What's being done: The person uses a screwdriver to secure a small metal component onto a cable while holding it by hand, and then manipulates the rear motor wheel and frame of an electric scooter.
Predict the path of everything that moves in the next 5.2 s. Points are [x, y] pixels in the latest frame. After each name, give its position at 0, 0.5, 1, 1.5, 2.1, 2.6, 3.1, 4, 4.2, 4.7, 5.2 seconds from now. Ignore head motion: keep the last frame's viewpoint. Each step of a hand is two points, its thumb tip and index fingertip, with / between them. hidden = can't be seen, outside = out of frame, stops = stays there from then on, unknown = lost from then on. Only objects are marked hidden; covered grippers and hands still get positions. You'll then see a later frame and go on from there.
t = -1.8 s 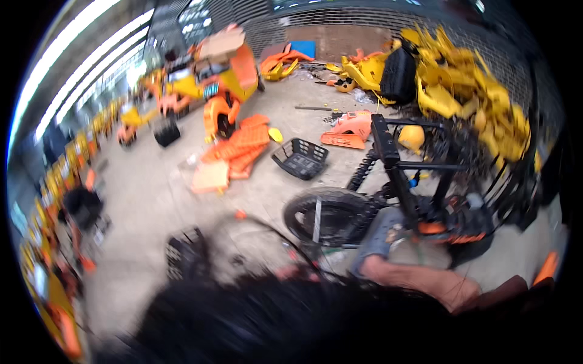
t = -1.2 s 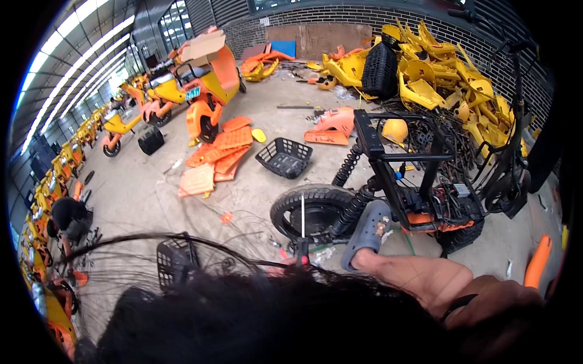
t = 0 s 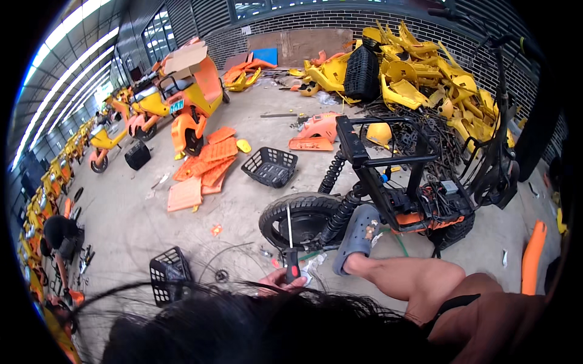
black and red screwdriver: [291, 248] [296, 247] [296, 250] [294, 251] [311, 252] [319, 258] [312, 257] [308, 253] [298, 257] [302, 251] [292, 252]
silver metal plate with black cable: [307, 273] [306, 274] [305, 276] [304, 278] [307, 286] [309, 293] hidden hidden hidden [304, 282] [301, 282]
left hand: [305, 278]/[299, 272] [302, 277]/[297, 271] [315, 278]/[307, 274] [305, 281]/[300, 279] [307, 284]/[306, 281] [320, 290]/[312, 292] [315, 289]/[309, 287] [313, 286]/[307, 284] [304, 283]/[299, 280] [307, 283]/[301, 281] [305, 281]/[299, 275]
right hand: outside outside [493, 296]/[489, 285] [515, 304]/[513, 295] unknown

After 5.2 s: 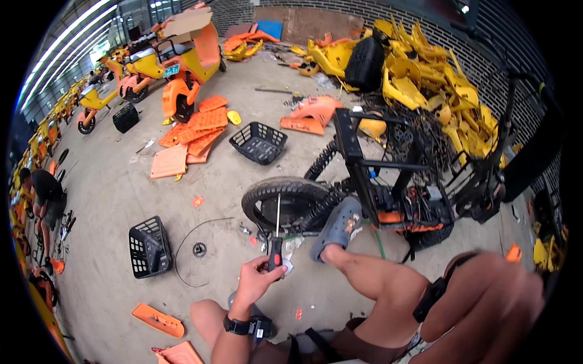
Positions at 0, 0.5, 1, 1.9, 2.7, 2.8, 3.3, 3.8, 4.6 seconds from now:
black and red screwdriver: [277, 237] [279, 225] [304, 204] [302, 251] [296, 253] [295, 254] [295, 259] stops
silver metal plate with black cable: [283, 268] [272, 256] [286, 252] [264, 249] [261, 251] [262, 251] [263, 254] [260, 259] [260, 262]
left hand: [287, 267]/[282, 260] [288, 255]/[280, 244] [278, 255]/[263, 230] [254, 246]/[245, 228] [252, 250]/[241, 230] [252, 250]/[241, 231] [253, 251]/[244, 234] [253, 252]/[245, 235] [251, 249]/[249, 237]
right hand: outside [286, 236]/[284, 230] [302, 227]/[295, 227] [306, 254]/[320, 263] [299, 260]/[317, 263] [298, 261]/[316, 263] [296, 255]/[300, 273] [298, 264]/[309, 258] [294, 255]/[298, 272]

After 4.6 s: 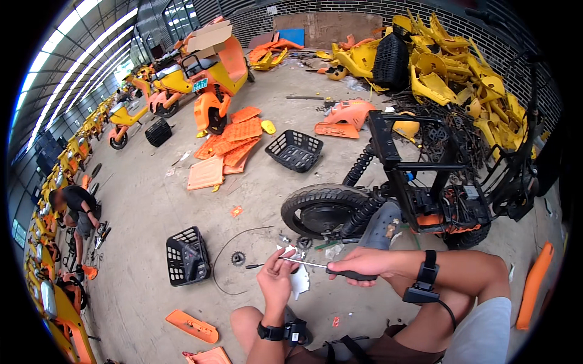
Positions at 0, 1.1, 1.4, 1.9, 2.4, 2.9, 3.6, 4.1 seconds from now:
black and red screwdriver: [328, 268] [328, 264] [329, 264] [332, 267] [347, 222] [346, 229] [348, 219] [348, 216]
silver metal plate with black cable: [296, 273] [292, 268] [294, 264] [295, 262] [310, 268] [322, 281] [339, 279] [334, 286]
left hand: [288, 261]/[285, 249] [284, 260]/[283, 247] [287, 262]/[286, 250] [289, 262]/[290, 251] [300, 264]/[301, 246] [310, 278]/[310, 253] [332, 287]/[332, 270] [330, 284]/[328, 270]
right hand: [331, 265]/[335, 282] [335, 274]/[337, 261] [338, 275]/[340, 261] [333, 271]/[341, 280] [346, 230]/[342, 237] [336, 244]/[339, 245] [340, 238]/[334, 224] [337, 236]/[334, 230]

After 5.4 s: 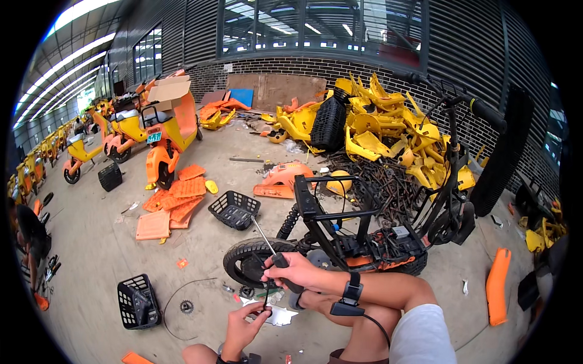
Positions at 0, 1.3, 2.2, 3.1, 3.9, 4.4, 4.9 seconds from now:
silver metal plate with black cable: [272, 313] [264, 304] [279, 315] [275, 315] [275, 310] [270, 300] [276, 315]

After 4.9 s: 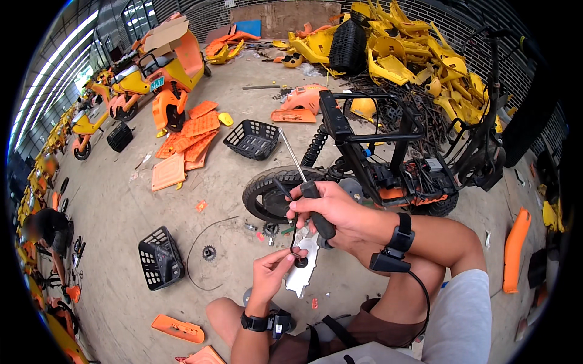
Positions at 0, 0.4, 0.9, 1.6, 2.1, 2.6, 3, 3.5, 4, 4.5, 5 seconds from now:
black and red screwdriver: [306, 183] [307, 181] [308, 182] [303, 204] [309, 235] [306, 246] [305, 246] [303, 247] [302, 249] [302, 249] [294, 243]
silver metal plate with black cable: [302, 264] [300, 268] [300, 272] [294, 272] [272, 259] [277, 248] [277, 249] [278, 251] [277, 252] [278, 253] [281, 255]
left hand: [291, 256]/[298, 248] [288, 258]/[298, 253] [291, 260]/[299, 256] [284, 260]/[289, 255] [253, 246]/[256, 240] [255, 244]/[255, 240] [256, 246]/[255, 241] [256, 246]/[254, 241] [257, 247]/[256, 243] [257, 247]/[257, 244] [266, 249]/[266, 247]
right hand: [294, 207]/[292, 199] [295, 202]/[293, 196] [296, 204]/[295, 198] [295, 218]/[296, 219] [311, 242]/[304, 236] [311, 257]/[303, 245] [310, 257]/[302, 244] [307, 258]/[301, 246] [308, 259]/[297, 245] [306, 259]/[295, 245] [298, 247]/[289, 238]

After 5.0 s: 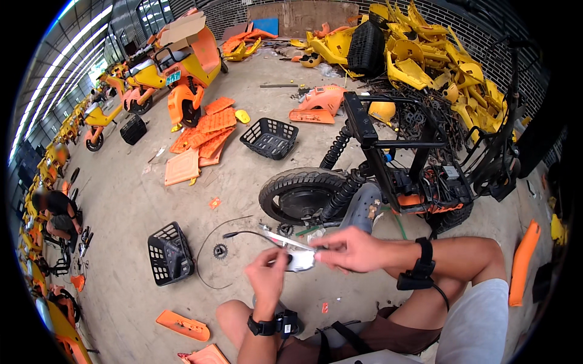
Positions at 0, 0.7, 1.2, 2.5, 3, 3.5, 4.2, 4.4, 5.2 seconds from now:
silver metal plate with black cable: [298, 259] [296, 251] [288, 247] [288, 247] [287, 246] [288, 246] [287, 249] stops
left hand: [283, 252]/[282, 250] [279, 250]/[277, 247] [272, 248]/[268, 237] [272, 248]/[268, 239] [271, 248]/[267, 239] [272, 249]/[269, 241] [276, 251]/[276, 246] [276, 251]/[275, 245] [283, 254]/[279, 246]
right hand: [318, 254]/[308, 243] [328, 256]/[322, 244] [330, 258]/[326, 248] [328, 259]/[326, 248] [327, 259]/[323, 249] [326, 259]/[322, 250] [325, 250]/[321, 240] [325, 254]/[320, 243] [325, 255]/[322, 244]

